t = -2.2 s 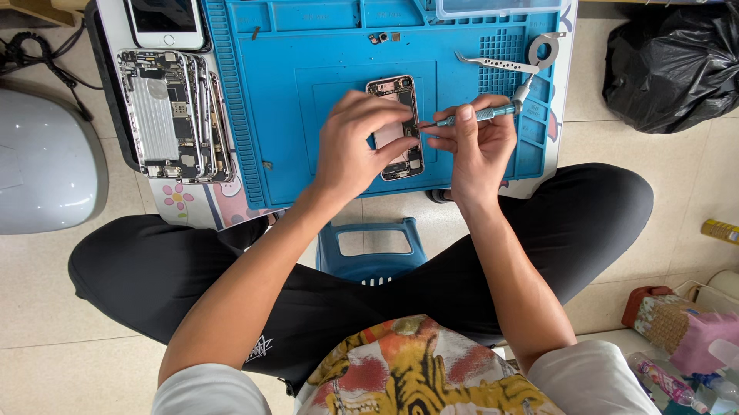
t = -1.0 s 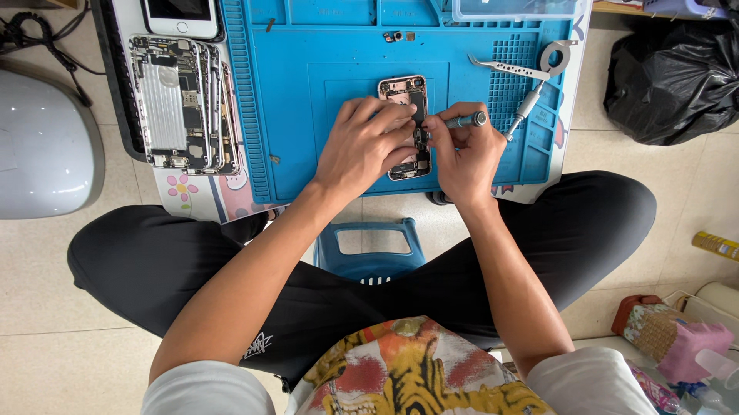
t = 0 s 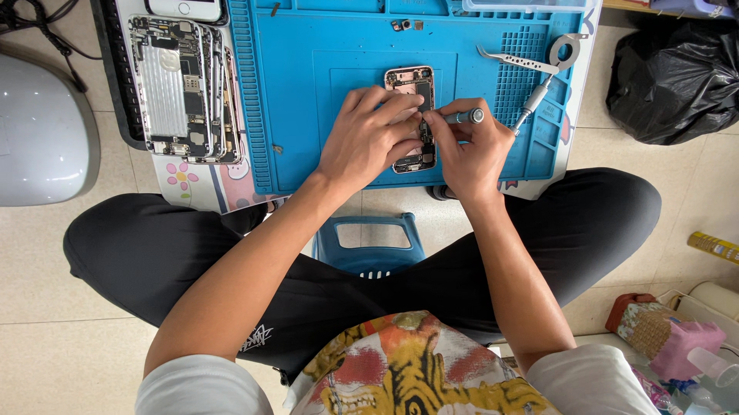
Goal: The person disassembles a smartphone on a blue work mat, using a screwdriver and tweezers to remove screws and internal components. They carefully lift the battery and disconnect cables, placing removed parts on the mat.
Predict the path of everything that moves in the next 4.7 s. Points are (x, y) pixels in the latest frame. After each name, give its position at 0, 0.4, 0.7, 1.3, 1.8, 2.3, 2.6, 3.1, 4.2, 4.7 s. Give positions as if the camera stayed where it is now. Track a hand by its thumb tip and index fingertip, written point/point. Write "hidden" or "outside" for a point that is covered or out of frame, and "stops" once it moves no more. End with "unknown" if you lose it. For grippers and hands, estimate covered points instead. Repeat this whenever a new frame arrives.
right hand: (432, 113)/(450, 114) (432, 113)/(451, 113) (424, 107)/(447, 111) (444, 112)/(463, 110) (439, 119)/(451, 130) (448, 118)/(459, 123) (444, 115)/(455, 130) (437, 114)/(451, 132) (444, 117)/(457, 124) (453, 110)/(458, 124)

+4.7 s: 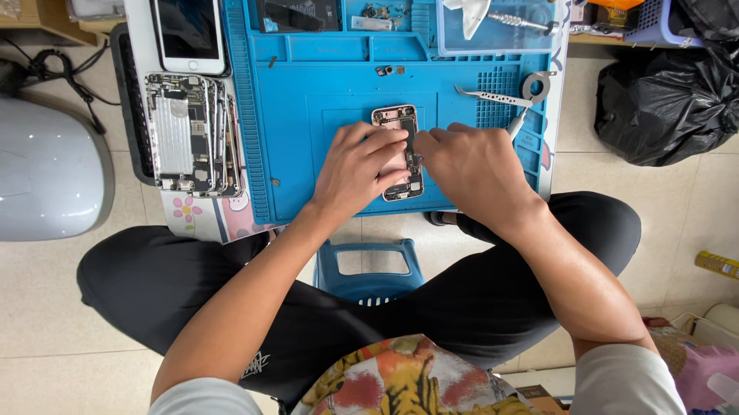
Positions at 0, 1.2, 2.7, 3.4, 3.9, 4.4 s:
left hand: (405, 174)/(402, 149) (406, 173)/(402, 154) (406, 173)/(403, 155) (403, 171)/(404, 153) (407, 173)/(406, 166) (406, 170)/(406, 164)

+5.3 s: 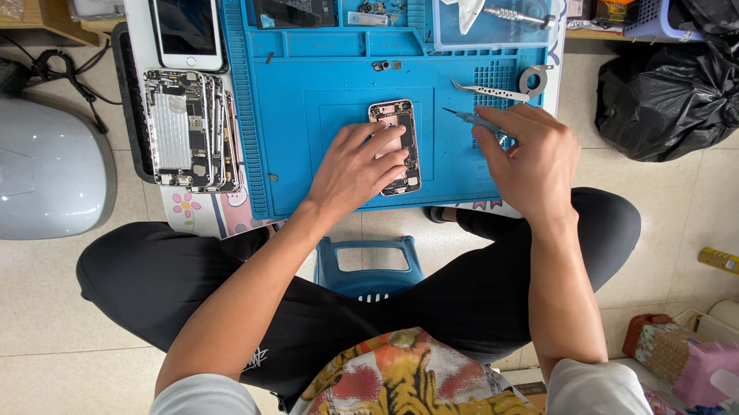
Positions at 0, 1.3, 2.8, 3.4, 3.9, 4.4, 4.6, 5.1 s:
teal precision screwdriver: (479, 122) (440, 136) (452, 101) (429, 83) (414, 72) stops
left hand: (405, 163)/(403, 158) (405, 163)/(399, 124) (381, 151)/(387, 114) (384, 146)/(387, 116) (387, 144)/(383, 120) (386, 146)/(383, 119) (387, 147)/(384, 118) (378, 147)/(386, 117)
right hand: (481, 121)/(478, 112) (419, 143)/(439, 142) (439, 98)/(441, 87) (402, 107)/(400, 96) (388, 102)/(394, 100) stops

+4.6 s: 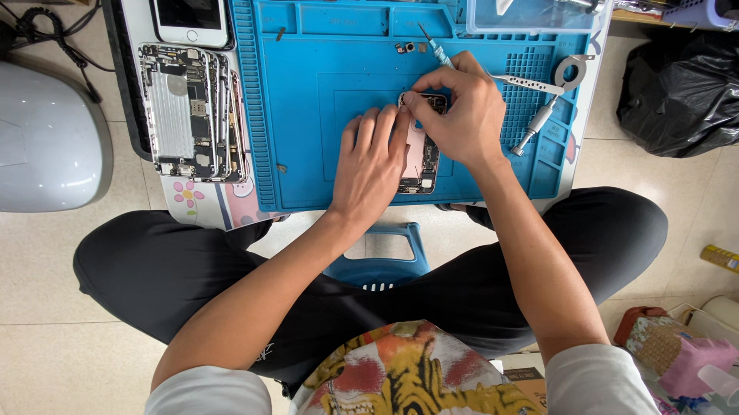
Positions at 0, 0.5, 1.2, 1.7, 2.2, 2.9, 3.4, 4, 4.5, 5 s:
teal precision screwdriver: (442, 56) (441, 55) (441, 56) (442, 56) (442, 58) (461, 67) (462, 68) (461, 66) (461, 59) (464, 83)
left hand: (405, 140)/(404, 109) (395, 140)/(406, 108) (397, 139)/(404, 106) (399, 140)/(408, 108) (397, 142)/(410, 108) (395, 145)/(412, 112) (393, 147)/(417, 110) (397, 146)/(418, 112) (398, 144)/(419, 109) (402, 141)/(415, 115)
right hand: (407, 92)/(415, 88) (411, 93)/(415, 89) (413, 95)/(416, 89) (410, 93)/(414, 90) (414, 93)/(414, 89) (443, 101)/(441, 95) (444, 100)/(444, 94) (443, 95)/(443, 94) (440, 96)/(443, 81) (453, 74)/(444, 66)

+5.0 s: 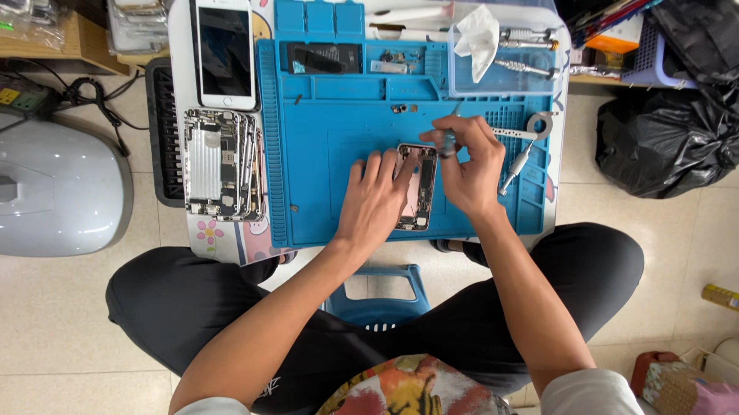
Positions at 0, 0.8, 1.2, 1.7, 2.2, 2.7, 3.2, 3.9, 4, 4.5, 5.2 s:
teal precision screwdriver: (449, 136) (444, 129) (441, 130) (444, 130) (454, 134) (517, 113) (587, 120) (536, 173) stops
silver precision screwdriver: (525, 68) (525, 68) (525, 68) (525, 68) (525, 68) (525, 68) (525, 68) (525, 68) (525, 68) (525, 68) (605, 110)
left hand: (401, 185)/(411, 162) (405, 188)/(413, 161) (406, 188)/(413, 161) (405, 189)/(413, 160) (412, 155)/(411, 135) (404, 153)/(404, 145) (411, 159)/(412, 151) (418, 163)/(423, 160) (419, 164)/(424, 160) (418, 163)/(418, 155) (418, 162)/(420, 153)
right hand: (440, 129)/(432, 123) (432, 134)/(429, 131) (423, 130)/(419, 124) (424, 127)/(420, 123) (447, 130)/(438, 136) (490, 106)/(476, 122) (567, 114)/(566, 108) (534, 174)/(543, 166) (554, 151)/(554, 151) (529, 70)/(531, 56) (610, 99)/(599, 113)

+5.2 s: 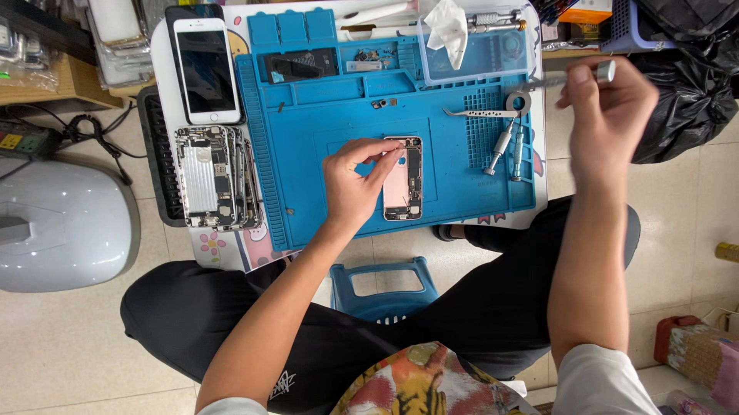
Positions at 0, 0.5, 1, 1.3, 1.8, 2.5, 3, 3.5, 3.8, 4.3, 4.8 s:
silver precision screwdriver: (566, 78) (464, 117) (468, 127) (463, 128) (458, 128) (459, 131) (470, 120) (447, 122) (444, 125) (439, 127) (435, 132)
left hand: (399, 152)/(399, 143) (398, 149)/(400, 143) (399, 149)/(402, 143) (400, 150)/(400, 143) (401, 152)/(399, 144) (407, 158)/(396, 132) (409, 173)/(400, 147) (419, 182)/(398, 143) stops
right hand: (572, 68)/(565, 83) (456, 116)/(454, 120) (444, 130)/(441, 135) (434, 132)/(432, 137) (433, 133)/(430, 140) (431, 139)/(429, 140) (444, 120)/(443, 124) (420, 131)/(424, 136) (417, 132)/(422, 137) (415, 134)/(419, 136) (411, 139)/(420, 135)

